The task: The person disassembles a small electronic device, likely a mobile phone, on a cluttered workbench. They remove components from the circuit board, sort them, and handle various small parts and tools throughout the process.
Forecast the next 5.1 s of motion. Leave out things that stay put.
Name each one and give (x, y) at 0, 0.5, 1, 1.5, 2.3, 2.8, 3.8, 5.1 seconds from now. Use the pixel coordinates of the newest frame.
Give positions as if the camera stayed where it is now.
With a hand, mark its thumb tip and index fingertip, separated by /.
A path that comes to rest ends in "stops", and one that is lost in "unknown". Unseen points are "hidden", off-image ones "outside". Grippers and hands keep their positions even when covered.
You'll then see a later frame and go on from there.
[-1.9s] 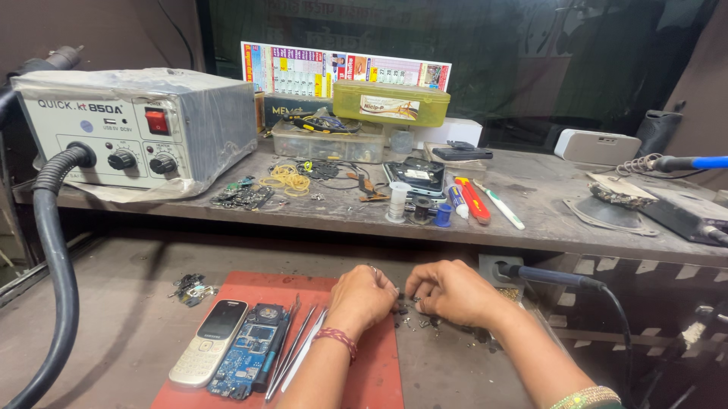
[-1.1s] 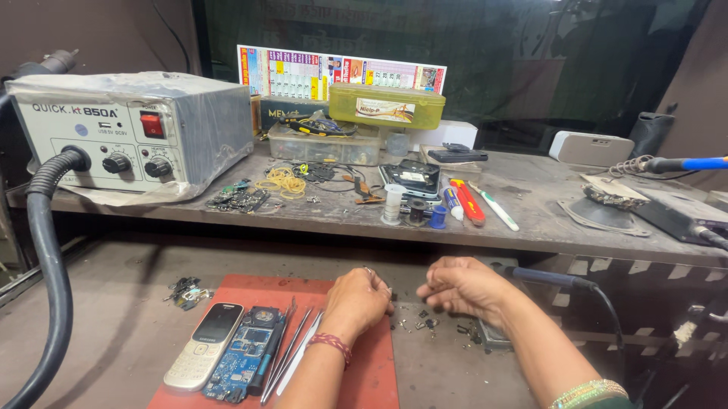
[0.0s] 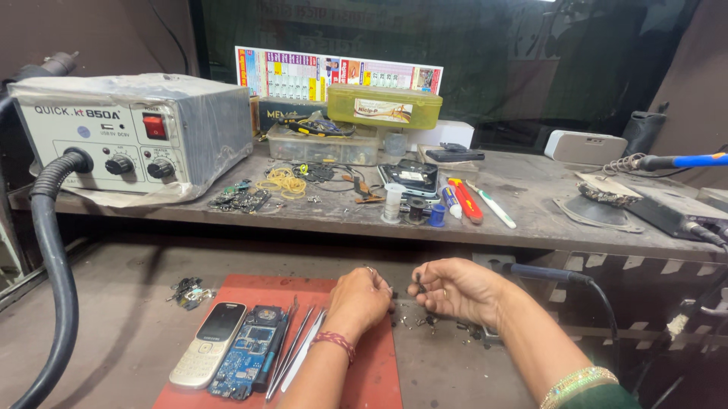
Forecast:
bunch of tiny black components: (416, 278) (427, 319) (425, 311) (423, 303) (395, 263) (368, 235) (328, 196) hidden
left hand: (387, 289)/(384, 297) (386, 290)/(384, 298) (384, 290)/(383, 299) (385, 293)/(385, 300) (346, 240)/(338, 245) (279, 180)/(273, 182) (282, 182)/(280, 184) (262, 181)/(271, 181)
right hand: (423, 270)/(419, 276) (444, 307)/(431, 311) (438, 326)/(430, 318) (428, 304)/(427, 301) (403, 258)/(392, 257) (338, 194)/(328, 195) (333, 198)/(325, 192) (309, 193)/(301, 190)

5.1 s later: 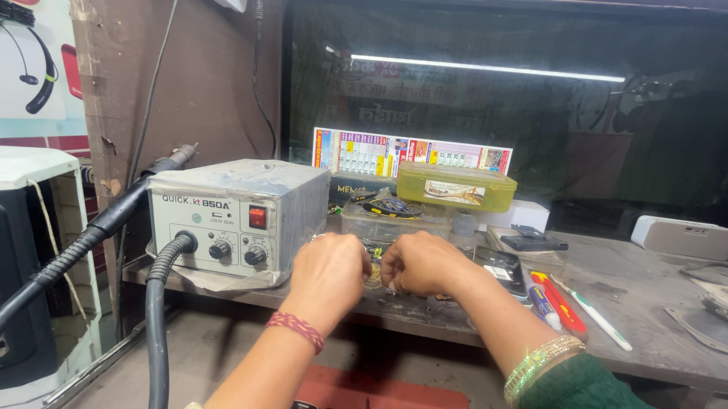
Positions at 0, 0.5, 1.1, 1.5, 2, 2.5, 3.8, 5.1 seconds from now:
left hand: (356, 274)/(364, 274) (343, 281)/(349, 285) (351, 286)/(362, 287) (366, 295)/(373, 293) (378, 306)/(386, 305) (406, 308)/(415, 305) (453, 271)/(456, 270) (463, 289)/(466, 254)
right hand: (401, 290)/(392, 285) (391, 299)/(387, 295) (401, 284)/(382, 290) (436, 290)/(417, 295) (450, 294)/(437, 289) (483, 293)/(465, 285) (495, 258)/(484, 255) (555, 318)/(554, 301)

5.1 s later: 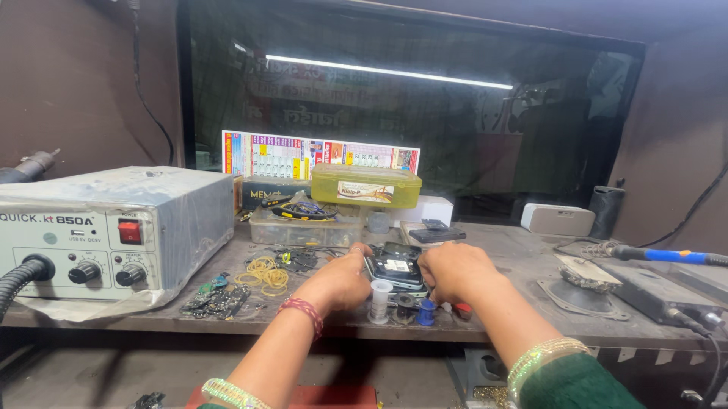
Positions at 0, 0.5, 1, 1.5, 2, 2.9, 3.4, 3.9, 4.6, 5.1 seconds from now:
white plastic spool: (380, 301) (380, 301) (379, 298) (383, 296) (386, 294) (399, 292) (393, 293) (395, 292) (469, 249) (487, 264)
black wire spool: (404, 311) (404, 311) (404, 311) (402, 303) (404, 300) (416, 301) (417, 298) (422, 297) (495, 277) (497, 278)
blue plastic spool: (425, 312) (425, 312) (425, 312) (420, 314) (423, 313) (434, 315) (435, 314) (441, 310) (511, 287) (509, 289)
left hand: (362, 285)/(366, 250) (368, 281)/(372, 250) (380, 309)/(380, 273) (382, 305)/(382, 280) (384, 300)/(389, 280) (394, 297)/(401, 279) (392, 304)/(392, 276) (396, 299)/(394, 276) (465, 249)/(469, 233) (475, 255)/(487, 234)
right hand: (441, 301)/(440, 285) (441, 300)/(439, 282) (416, 321)/(403, 292) (406, 314)/(395, 282) (415, 316)/(401, 282) (424, 311)/(413, 282) (431, 313)/(412, 283) (439, 308)/(421, 286) (497, 282)/(502, 270) (497, 285)/(502, 268)

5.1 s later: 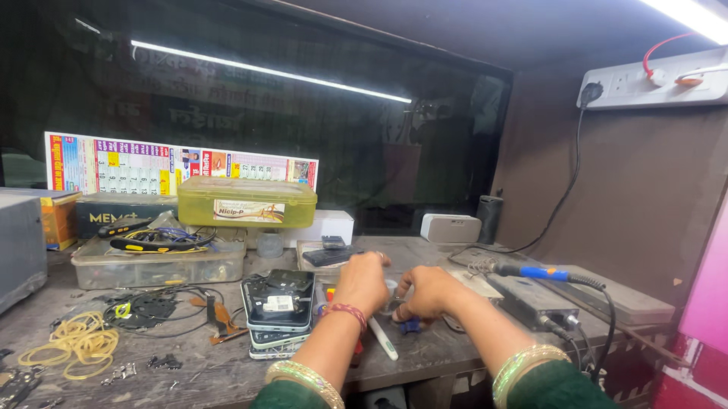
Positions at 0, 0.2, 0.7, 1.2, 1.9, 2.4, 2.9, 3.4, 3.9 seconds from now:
blue plastic spool: (411, 324) (420, 324) (407, 332) (408, 330) (410, 337) stops
left hand: (376, 286)/(388, 260) (373, 280)/(384, 258) (376, 283)/(388, 263) (398, 323)/(400, 309) (342, 367)/(346, 350) outside outside outside outside
right hand: (398, 321)/(404, 298) (413, 318)/(410, 291) (416, 311)/(409, 285) (424, 317)/(415, 300) (383, 384)/(376, 385) outside outside outside outside

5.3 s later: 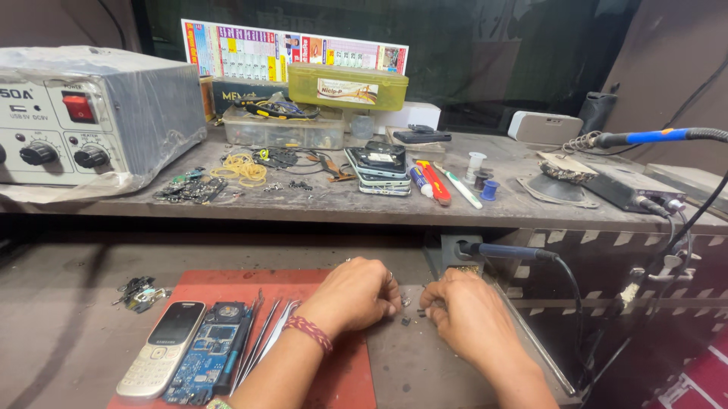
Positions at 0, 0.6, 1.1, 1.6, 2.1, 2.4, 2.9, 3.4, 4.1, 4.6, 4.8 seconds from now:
small screws and metal bits: (409, 309) (409, 309) (409, 309) (409, 309) (409, 309) (409, 309) (409, 309) (360, 287) (347, 287) (337, 292) (352, 293)
left hand: (388, 311)/(394, 307) (363, 283)/(372, 277) (338, 272)/(359, 267) (326, 271)/(349, 261) (342, 287)/(344, 284) (342, 283)/(350, 281) (337, 283)/(344, 277) (334, 287)/(348, 275) (331, 292)/(348, 284) stops
right hand: (433, 314)/(427, 302) (428, 303)/(413, 294) (421, 292)/(401, 278) (390, 279)/(375, 266) (385, 284)/(358, 271) (392, 280)/(370, 273) (382, 289)/(360, 276) (391, 292)/(373, 282) (381, 289)/(367, 285) (366, 294)/(369, 290) (378, 299)/(378, 292)

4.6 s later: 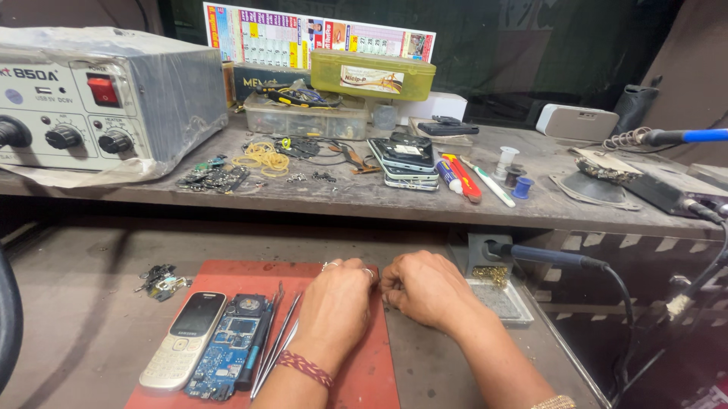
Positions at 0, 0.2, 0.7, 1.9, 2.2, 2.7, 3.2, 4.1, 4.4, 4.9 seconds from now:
small screws and metal bits: (389, 307) (406, 309) hidden (433, 312) (442, 314) (445, 313) (445, 310) (445, 311) (436, 312) (432, 316)
left hand: (356, 293)/(367, 290) (359, 292)/(371, 286) (374, 286)/(376, 286) (376, 307)/(378, 305) (390, 307)/(400, 307) (401, 302)/(407, 299) (394, 296)/(403, 292) (403, 296)/(414, 291) (402, 290)/(407, 284) (401, 289)/(406, 282)
right hand: (392, 295)/(394, 292) (405, 301)/(404, 294) (404, 301)/(398, 292) (445, 287)/(426, 286) (451, 298)/(427, 291) (440, 298)/(426, 292) (442, 294)/(428, 294) (446, 304)/(427, 292) (439, 305)/(433, 300) (436, 308)/(435, 302)

